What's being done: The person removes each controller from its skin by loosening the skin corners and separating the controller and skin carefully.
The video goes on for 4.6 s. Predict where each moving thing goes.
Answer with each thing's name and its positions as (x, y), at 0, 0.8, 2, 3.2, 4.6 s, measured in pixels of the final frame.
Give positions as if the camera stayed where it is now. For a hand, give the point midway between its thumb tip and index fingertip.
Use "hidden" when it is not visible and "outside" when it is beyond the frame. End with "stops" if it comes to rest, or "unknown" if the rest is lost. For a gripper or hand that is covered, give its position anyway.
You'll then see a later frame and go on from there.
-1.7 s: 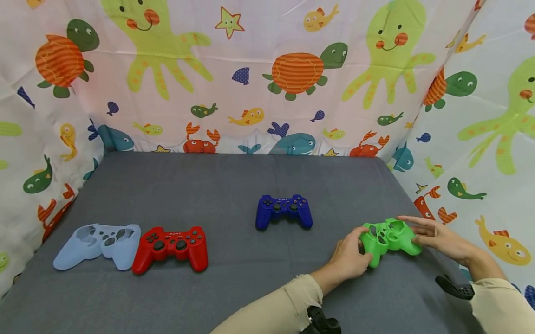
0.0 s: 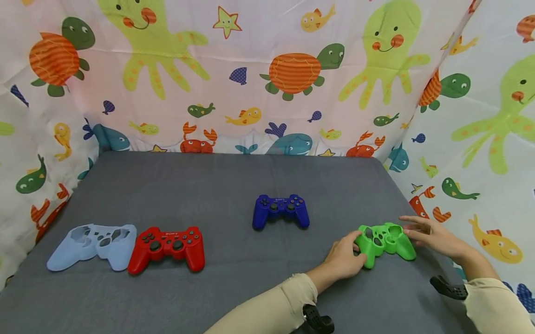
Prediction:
left hand: (365, 241) (348, 235) (287, 204) (261, 204) (260, 208)
right hand: (400, 224) (387, 209) (322, 207) (303, 206) (301, 207)

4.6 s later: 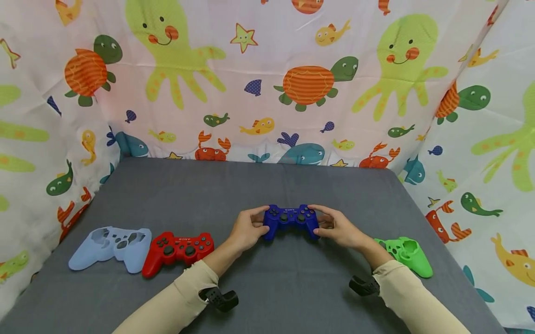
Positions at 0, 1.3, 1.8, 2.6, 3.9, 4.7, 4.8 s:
dark blue game controller: (290, 219) (297, 224) (303, 226) (314, 232) (330, 239) (336, 243) (337, 243)
left hand: (271, 216) (276, 222) (281, 226) (292, 231) (307, 238) (313, 243) (314, 244)
right hand: (312, 217) (319, 223) (325, 225) (336, 230) (351, 237) (357, 242) (357, 242)

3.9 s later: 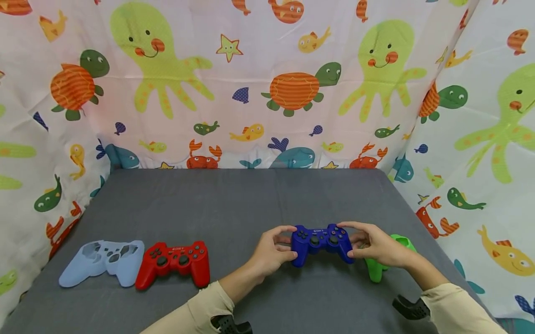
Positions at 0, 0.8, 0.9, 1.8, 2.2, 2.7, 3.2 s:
dark blue game controller: (321, 240) (327, 244) (328, 243) (332, 250) (337, 254) (338, 258) (338, 261)
left hand: (299, 241) (305, 245) (306, 245) (311, 253) (315, 256) (315, 260) (314, 265)
right hand: (342, 237) (348, 241) (348, 242) (353, 248) (357, 251) (358, 255) (356, 257)

